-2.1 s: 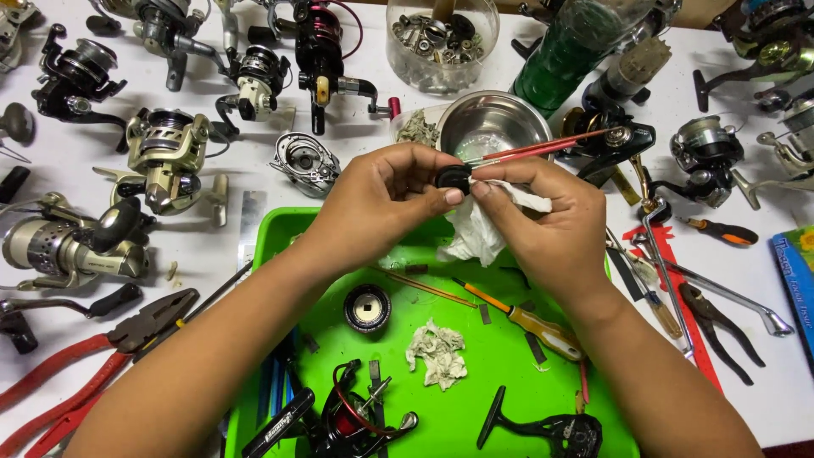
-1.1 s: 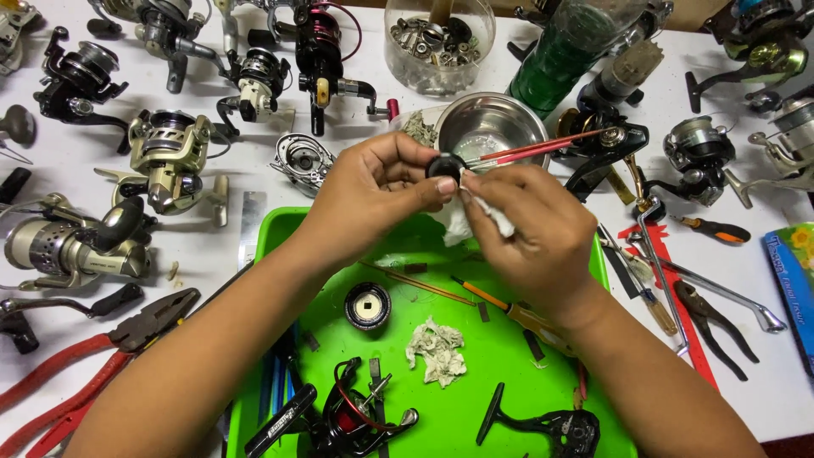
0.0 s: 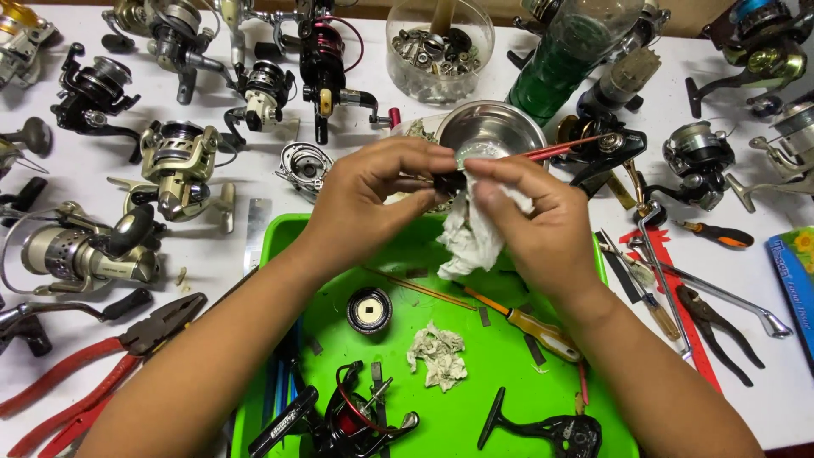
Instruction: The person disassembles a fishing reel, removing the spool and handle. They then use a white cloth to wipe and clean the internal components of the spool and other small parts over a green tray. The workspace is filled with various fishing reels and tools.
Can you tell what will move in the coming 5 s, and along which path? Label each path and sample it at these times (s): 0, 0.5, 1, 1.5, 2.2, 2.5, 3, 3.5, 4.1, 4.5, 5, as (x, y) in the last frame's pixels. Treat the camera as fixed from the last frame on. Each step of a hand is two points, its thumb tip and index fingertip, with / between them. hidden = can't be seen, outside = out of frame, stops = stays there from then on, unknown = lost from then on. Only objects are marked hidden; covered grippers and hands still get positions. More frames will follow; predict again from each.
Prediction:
small round black drag knob: (449, 182) (447, 177) (451, 187) (455, 192) (435, 175) (443, 182) (445, 186) (451, 191) (439, 188) (443, 190) (441, 198)
white wiping cloth: (472, 232) (481, 225) (488, 232) (477, 234) (447, 226) (453, 229) (454, 229) (463, 237) (448, 218) (454, 228) (457, 226)
left hand: (440, 197)/(453, 165) (445, 201)/(452, 122) (443, 204)/(455, 124) (447, 202)/(461, 165) (428, 179)/(447, 162) (435, 182)/(451, 168) (437, 190)/(454, 170) (443, 192)/(462, 169) (445, 214)/(438, 167) (450, 224)/(442, 175) (449, 224)/(441, 179)
right hand: (479, 188)/(469, 165) (482, 191)/(490, 154) (475, 194)/(477, 179) (468, 195)/(469, 177) (446, 213)/(440, 174) (475, 198)/(454, 189) (474, 200)/(458, 198) (486, 205)/(464, 207) (448, 205)/(443, 186) (471, 204)/(447, 198) (449, 206)/(444, 194)

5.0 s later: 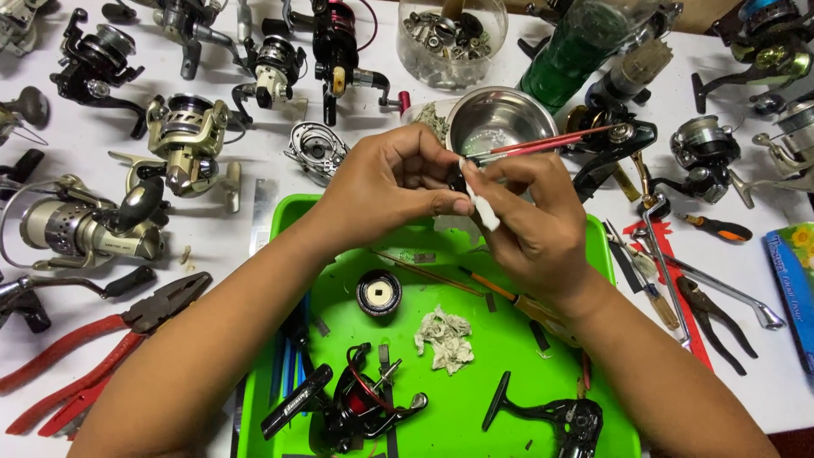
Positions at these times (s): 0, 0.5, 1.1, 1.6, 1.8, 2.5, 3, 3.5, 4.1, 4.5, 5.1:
small round black drag knob: (459, 178) (453, 176) (450, 180) (453, 175) (449, 176) (450, 178) (456, 171) (453, 150) (452, 146) (446, 146) (448, 117)
white wiping cloth: (477, 206) (467, 203) (465, 203) (477, 210) (468, 200) (474, 210) (477, 205) (490, 215) (470, 220) (533, 338) (494, 418)
left hand: (467, 205)/(458, 160) (468, 201)/(455, 154) (461, 207)/(439, 171) (465, 210)/(444, 171) (464, 207)/(440, 172) (463, 213)/(450, 170) (463, 205)/(453, 159) (448, 174)/(463, 133) (443, 164)/(469, 127) (440, 165)/(457, 127) (429, 110)/(435, 110)
right hand: (469, 186)/(466, 173) (473, 179)/(458, 169) (489, 192)/(453, 160) (479, 180)/(464, 180) (492, 183)/(454, 155) (480, 179)/(458, 176) (482, 180)/(470, 183) (524, 172)/(530, 143) (492, 183)/(486, 165) (554, 294)/(520, 288) (704, 299)/(707, 262)

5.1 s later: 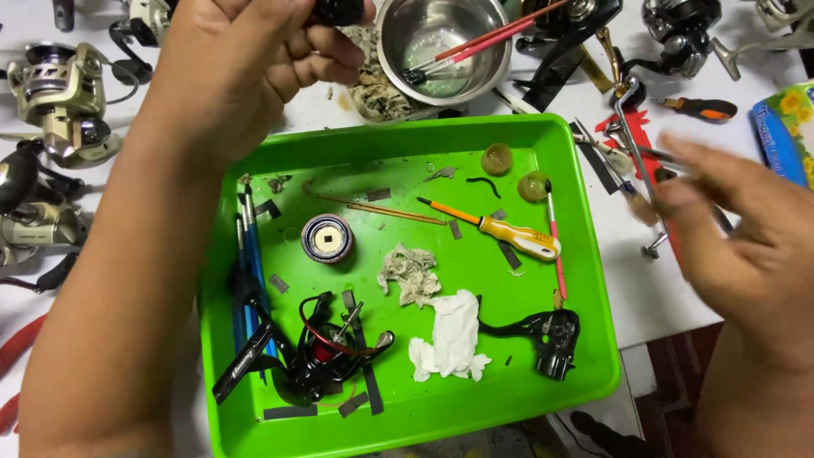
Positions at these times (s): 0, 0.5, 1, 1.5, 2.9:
small round black drag knob: (338, 8) (363, 52) (299, 22) hidden (298, 21)
dirty crumpled tissue: (410, 274) (410, 274) (410, 274) (399, 269) (418, 348)
left hand: (309, 0)/(320, 1) (349, 42)/(379, 24) (265, 3)/(301, 9) (283, 38)/(305, 67) (276, 14)/(299, 12)
right hand: (669, 184)/(671, 141) (693, 206)/(689, 188) (521, 255)/(490, 240) (398, 332)/(392, 299) (421, 221)/(442, 221)

